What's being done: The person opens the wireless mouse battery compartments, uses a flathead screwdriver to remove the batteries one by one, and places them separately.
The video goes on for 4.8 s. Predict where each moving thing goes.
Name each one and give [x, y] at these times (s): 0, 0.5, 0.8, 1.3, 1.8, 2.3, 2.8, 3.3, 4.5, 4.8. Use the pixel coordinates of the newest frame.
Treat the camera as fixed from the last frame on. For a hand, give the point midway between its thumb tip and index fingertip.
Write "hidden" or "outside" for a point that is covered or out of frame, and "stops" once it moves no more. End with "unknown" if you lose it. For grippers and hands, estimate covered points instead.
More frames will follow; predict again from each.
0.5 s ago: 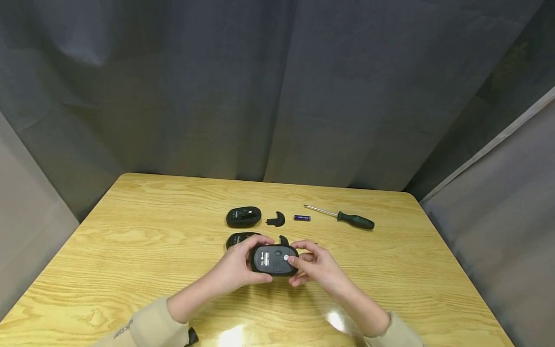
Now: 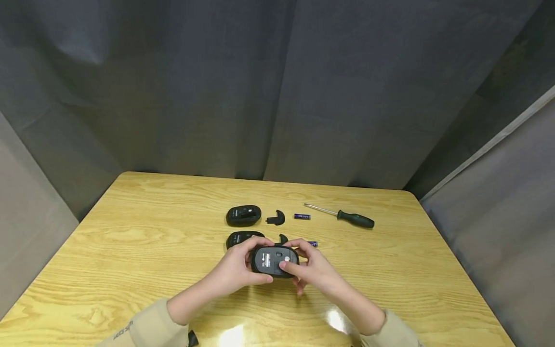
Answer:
black wireless mouse: [275, 260] [275, 261] [276, 263] [274, 262] [271, 261] [267, 258] [254, 248] [243, 241] [245, 243] [247, 243]
black battery cover: [290, 269] [290, 270] [290, 271] [292, 271] [288, 268] [290, 265] [289, 270] [288, 273] [284, 281] [285, 281]
blue AA battery: hidden hidden hidden hidden [271, 267] [272, 265] [262, 254] [250, 247] [253, 249] [254, 249]
left hand: [282, 259] [283, 260] [282, 261] [281, 260] [279, 258] [274, 256] [261, 247] [250, 240] stops
right hand: [289, 253] [286, 253] [286, 255] [287, 254] [296, 252] [300, 253] [299, 255] [297, 260] [294, 267] [294, 267]

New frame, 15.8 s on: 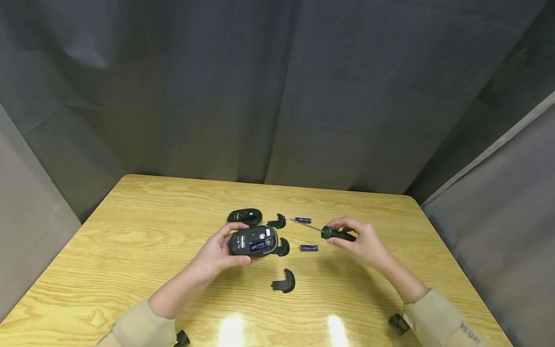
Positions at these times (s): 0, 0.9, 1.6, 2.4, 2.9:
dark-handled flathead screwdriver: [326, 232] [338, 213] [342, 215] stops
blue AA battery: [259, 246] [255, 255] stops
right hand: [334, 234] [345, 213] [349, 214] [350, 216] [352, 211]

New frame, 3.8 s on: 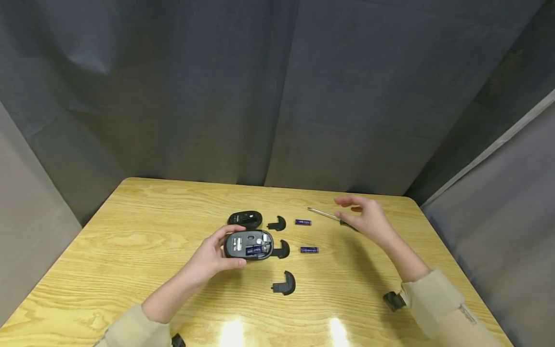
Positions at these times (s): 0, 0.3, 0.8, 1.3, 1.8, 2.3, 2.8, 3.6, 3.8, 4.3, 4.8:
black wireless mouse: [248, 245] [250, 245] [252, 245] [256, 246] [258, 248] [259, 249] [260, 248] [250, 257] [248, 262] [243, 272] [243, 277]
blue AA battery: [255, 251] [257, 250] [259, 250] [263, 252] [267, 253] [268, 253] [275, 253] [302, 256] [306, 260] [314, 267] [315, 276]
left hand: [255, 243] [257, 243] [258, 242] [263, 244] [266, 245] [267, 245] [266, 246] [257, 255] [254, 259] [252, 269] [252, 274]
right hand: [341, 207] [336, 209] [313, 226] [292, 246] [284, 252] [285, 252] [293, 250] [320, 254] [322, 259] [329, 265] [329, 271]

